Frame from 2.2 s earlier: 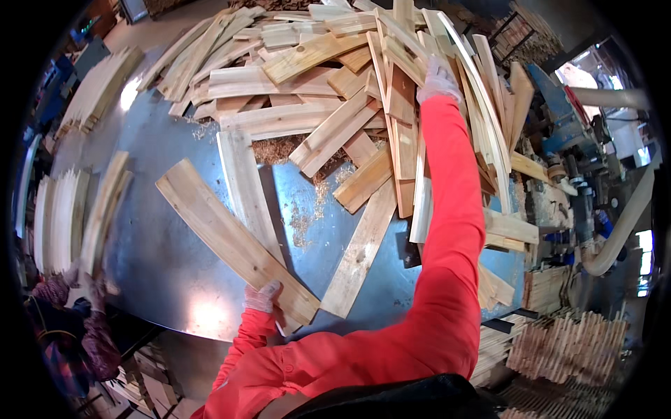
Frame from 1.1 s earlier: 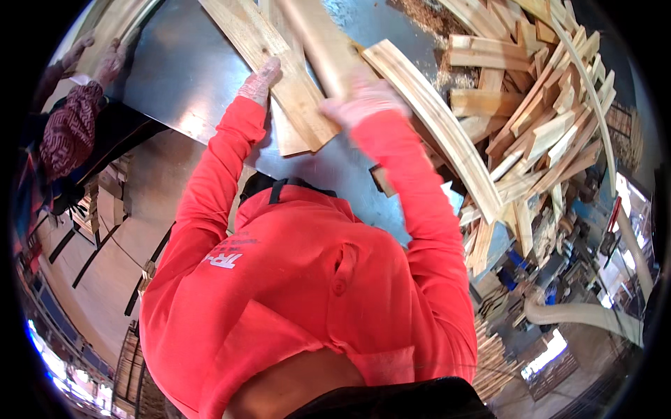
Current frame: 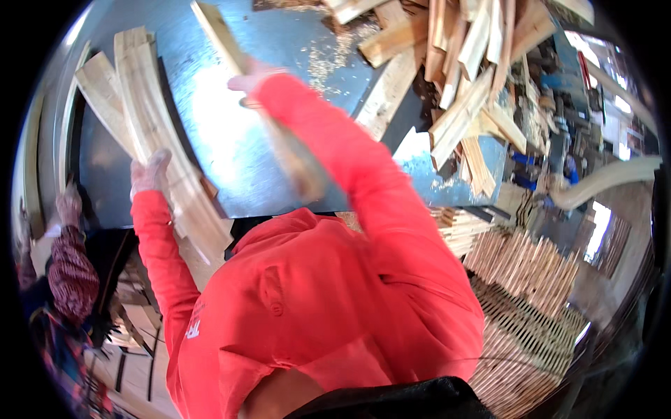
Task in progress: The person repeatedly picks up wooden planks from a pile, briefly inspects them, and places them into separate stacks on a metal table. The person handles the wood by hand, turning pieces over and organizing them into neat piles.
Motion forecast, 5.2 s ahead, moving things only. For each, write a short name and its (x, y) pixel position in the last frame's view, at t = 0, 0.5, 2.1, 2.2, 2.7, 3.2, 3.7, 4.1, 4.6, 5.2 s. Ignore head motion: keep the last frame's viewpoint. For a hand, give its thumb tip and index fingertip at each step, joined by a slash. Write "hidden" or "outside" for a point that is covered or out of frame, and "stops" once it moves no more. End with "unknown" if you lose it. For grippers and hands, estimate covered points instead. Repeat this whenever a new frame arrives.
knotty wooden plank: (131, 126) (179, 133) (152, 151) (152, 151) (152, 151) (152, 151) (152, 151) (152, 151) hidden hidden
curved wooden plank: (157, 136) (174, 128) (143, 151) (143, 151) (143, 151) (143, 151) (143, 151) (143, 151) hidden hidden
curved wooden plank: (257, 100) (160, 125) (133, 151) (133, 151) (133, 151) (133, 151) (133, 151) (133, 151) hidden hidden
pair of wooden planks: hidden hidden (286, 97) (280, 95) (256, 96) (254, 121) (224, 120) (218, 128) (149, 128) (126, 138)
curved wooden plank: hidden hidden (480, 62) (477, 60) (452, 162) (501, 116) (328, 72) (233, 74) (140, 121) (117, 131)
wide curved wooden plank: hidden hidden hidden hidden (500, 151) (522, 152) (351, 50) (341, 51) (351, 30) (265, 59)
left hand: (163, 150)/(145, 149) (173, 158)/(134, 139) (260, 110)/(253, 97) (251, 109)/(247, 94) (226, 93)/(223, 85) (247, 101)/(244, 100) (217, 95)/(217, 94) (227, 104)/(226, 99) (145, 120)/(139, 118) (217, 111)/(228, 104)
right hand: (234, 93)/(249, 68) (440, 107)/(478, 117) (431, 95)/(467, 91) (432, 96)/(465, 91) (433, 246)/(419, 203) (393, 166)/(416, 160) (320, 155)/(336, 127) (266, 143)/(283, 98) (329, 81)/(370, 48) (275, 143)/(264, 103)

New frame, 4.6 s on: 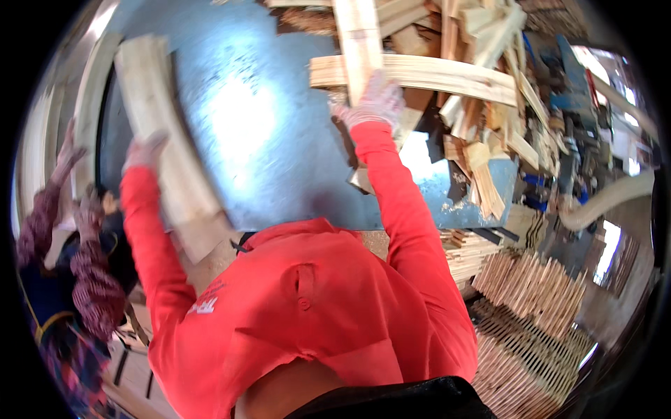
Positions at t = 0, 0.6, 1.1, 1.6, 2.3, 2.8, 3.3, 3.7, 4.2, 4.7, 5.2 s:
pair of wooden planks: (168, 147) (146, 160) (146, 160) (146, 160) (146, 160) (146, 160) (146, 160) (146, 160) (146, 160) hidden hidden
curved wooden plank: (159, 141) (140, 156) (140, 156) (140, 156) (140, 156) (140, 156) (140, 156) (140, 156) hidden hidden hidden
wide curved wooden plank: (362, 52) (279, 84) (210, 132) (164, 134) (302, 96) (356, 49) (453, 33) (321, 78) (257, 111) (251, 117) (272, 138)
curved striped wooden plank: (419, 73) (419, 73) (328, 34) (214, 130) (199, 128) stops
pale curved plank: hidden hidden (481, 54) (481, 54) (476, 20) (473, 17) (474, 18) (326, 90) (343, 78) (326, 76) (326, 76)
pale wooden plank: hidden hidden hidden hidden (478, 63) (482, 56) (479, 32) (350, 105) (371, 107) (402, 113) (271, 97)
left hand: (162, 136)/(157, 132) (234, 132)/(244, 124) (207, 183)/(194, 179) (173, 204)/(155, 194) (276, 146)/(272, 135) (320, 83)/(323, 70) (439, 33)/(432, 32) (307, 110)/(307, 99) (243, 115)/(231, 123) (265, 131)/(237, 127) (288, 141)/(247, 128)
right hand: (342, 103)/(380, 70) (290, 168)/(279, 127) (351, 86)/(351, 56) (209, 142)/(215, 145) (438, 46)/(464, 54) (463, 50)/(489, 65) (456, 45)/(460, 42) (348, 114)/(337, 86) (369, 125)/(340, 109) (389, 118)/(398, 98) (258, 101)/(284, 81)

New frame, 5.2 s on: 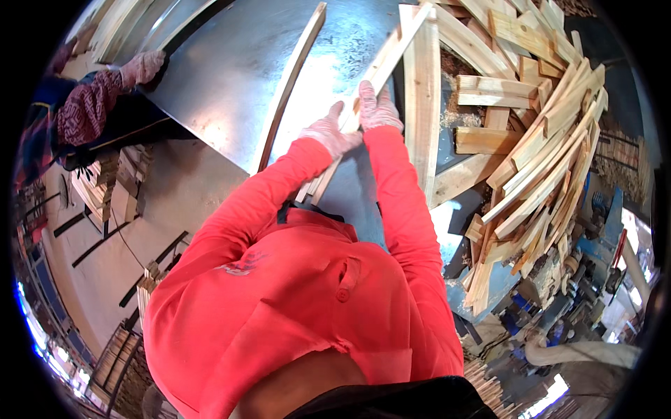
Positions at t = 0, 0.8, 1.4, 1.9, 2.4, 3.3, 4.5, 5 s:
wide curved wooden plank: (351, 120) (252, 79) (220, 50) (297, 12) (318, 54) (273, 69) hidden hidden
pale curved plank: (423, 105) (422, 90) (292, 91) (330, 15) (307, 50) (276, 97) stops
pale wooden plank: (372, 89) (272, 61) (232, 45) (306, 19) (322, 59) (265, 65) hidden hidden
yellowish wooden plank: hidden hidden hidden hidden (491, 122) (450, 150) (363, 125) (349, 128)
tan wooden plank: hidden hidden hidden hidden hidden (440, 153) (414, 138) (380, 90)
tan knotty plank: hidden hidden hidden hidden hidden (531, 127) (531, 127) (455, 105)
left hand: (359, 134)/(331, 100) (251, 81)/(240, 64) (226, 50)/(210, 39) (266, 73)/(258, 57) (285, 103)/(266, 87) (432, 171)/(432, 152) (358, 128)/(350, 123) (348, 123)/(347, 119)
right hand: (359, 84)/(388, 86) (419, 137)/(433, 113) (306, 77)/(303, 82) (404, 32)/(442, 32) (437, 126)/(471, 146) (458, 173)/(434, 145) (397, 150)/(399, 137) (465, 128)/(477, 89)

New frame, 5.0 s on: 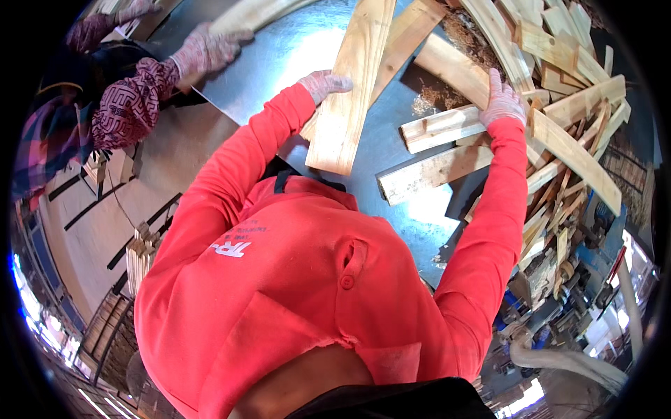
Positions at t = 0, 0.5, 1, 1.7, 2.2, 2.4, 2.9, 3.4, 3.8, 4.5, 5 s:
yellowish wooden plank: (353, 84) (302, 56) (292, 49) outside outside outside outside hidden hidden hidden hidden
tan wooden plank: (393, 52) (393, 52) (334, 31) (381, 53) (344, 66) (352, 76) (362, 59) outside outside outside hidden
tan knotty plank: (472, 82) (375, 59) (390, 54) (396, 63) (339, 73) (350, 80) (350, 64) (353, 63) (353, 63) (301, 57) (310, 61)
curved knotty plank: (577, 157) (577, 157) (577, 157) (577, 157) (577, 157) (579, 171) (497, 100) (343, 62) (343, 62) (315, 60) (319, 62)
pair of pale planks: (461, 124) (461, 124) (461, 124) (461, 124) (461, 124) (461, 124) (461, 124) (471, 126) (460, 126) (387, 110) (324, 64)
left hand: (353, 82)/(353, 80) (307, 64)/(312, 64) (289, 75)/(324, 43) (216, 0)/outside (341, 85)/(342, 78) (340, 99)/(343, 89) (370, 93)/(355, 57) (282, 16)/(285, 12) outside (296, 48)/(303, 41) (311, 62)/(301, 57)
right hand: (480, 107)/(497, 69) (386, 35)/(426, 31) (330, 64)/(333, 72) (351, 104)/(392, 90) (410, 88)/(460, 91) (557, 132)/(547, 151) (419, 139)/(437, 141) (425, 134)/(459, 134) (476, 113)/(507, 149) (388, 176)/(418, 145) (485, 152)/(515, 169)

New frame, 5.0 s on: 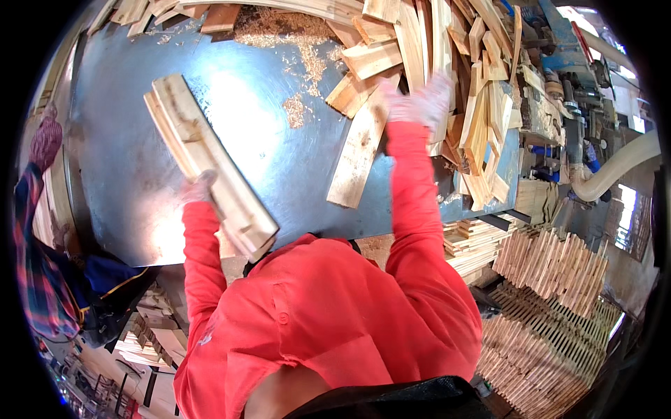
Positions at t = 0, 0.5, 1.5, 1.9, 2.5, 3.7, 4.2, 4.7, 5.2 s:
long pale knotty plank: (359, 147) (359, 147) (359, 147) (359, 147) (359, 147) (205, 162) (136, 175) (98, 144) (98, 144)
tan knotty plank: (204, 173) (139, 190) (138, 195) (138, 195) hidden hidden hidden hidden hidden
curved knotty plank: (210, 168) (132, 190) (134, 197) (134, 197) hidden hidden hidden hidden hidden
pair of pale planks: (215, 162) (123, 190) (130, 200) (130, 200) hidden hidden hidden hidden hidden
curved wooden plank: (414, 47) (437, 55) (227, 152) (227, 154) (206, 183) (138, 182) (119, 179) (89, 147) (89, 147)
bunch of wooden planks: hidden hidden (322, 151) (223, 167) (216, 190) (144, 182) (127, 177) (88, 140) (88, 140)
long curved plank: hidden hidden hidden hidden hidden outside outside (246, 16) (107, 7)
orange-stained knotty plank: hidden hidden hidden hidden hidden hidden outside (291, 1) (264, 36)
left hand: (205, 173)/(198, 175) (181, 182)/(157, 172) (240, 150)/(237, 149) (257, 161)/(245, 162) (225, 174)/(194, 171) (176, 216)/(146, 209) (171, 232)/(134, 223) (268, 144)/(222, 118) (182, 12)/outside
right hand: (374, 94)/(411, 76) (415, 120)/(432, 107) (382, 229)/(377, 197) (273, 201)/(278, 152) (252, 192)/(258, 158) (227, 187)/(237, 171) outside (275, 63)/(280, 60) (278, 72)/(292, 71)

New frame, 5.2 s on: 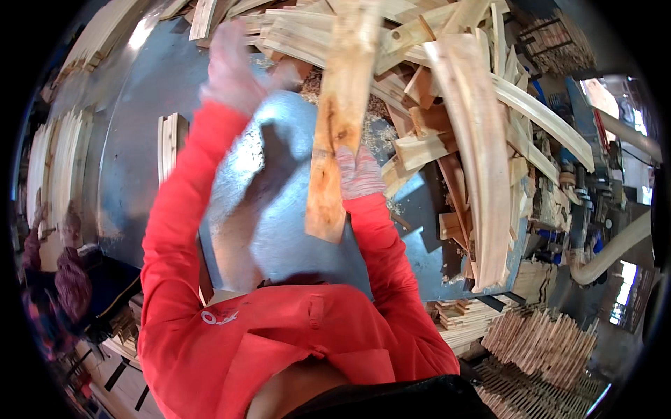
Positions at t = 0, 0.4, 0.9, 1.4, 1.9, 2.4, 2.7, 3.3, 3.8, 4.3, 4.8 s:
orange-stained knotty plank: (342, 115) (311, 175) (241, 199) (231, 222) (169, 196) (135, 168) stops
bunch of curved planks: (480, 157) (480, 157) (480, 157) (370, 203) (353, 197) (321, 212) (302, 206) (210, 179) (210, 180) (248, 161) (248, 161)
pale curved plank: (529, 110) (482, 158) (356, 194) (226, 222) (162, 198) (129, 166) stops
pinkish curved plank: hidden hidden (476, 185) (476, 185) (476, 185) (476, 185) (475, 180) (320, 126) (203, 179) (240, 156) (240, 156)
yellowish wooden plank: hidden hidden hidden hidden hidden hidden hidden hidden hidden (472, 120) (455, 136)
curved wooden plank: hidden hidden hidden hidden hidden hidden hidden hidden hidden (528, 162) (536, 183)
left hand: (282, 67)/(254, 22) (256, 198)/(247, 184) (241, 197)/(245, 192) (221, 243)/(215, 226) (221, 219)/(206, 207) (315, 210)/(315, 204) (297, 215)/(285, 206) (216, 245)/(197, 237) (218, 249)/(194, 234) (400, 159)/(412, 102) (409, 152)/(427, 128)
right hand: (345, 153)/(354, 153) (430, 132)/(469, 101) (390, 164)/(385, 142) (377, 244)/(410, 218) (349, 262)/(372, 231) (339, 252)/(339, 223) (425, 195)/(466, 199) (315, 194)/(325, 171) (429, 73)/(470, 67) (502, 166)/(524, 174) (503, 220)/(518, 221)

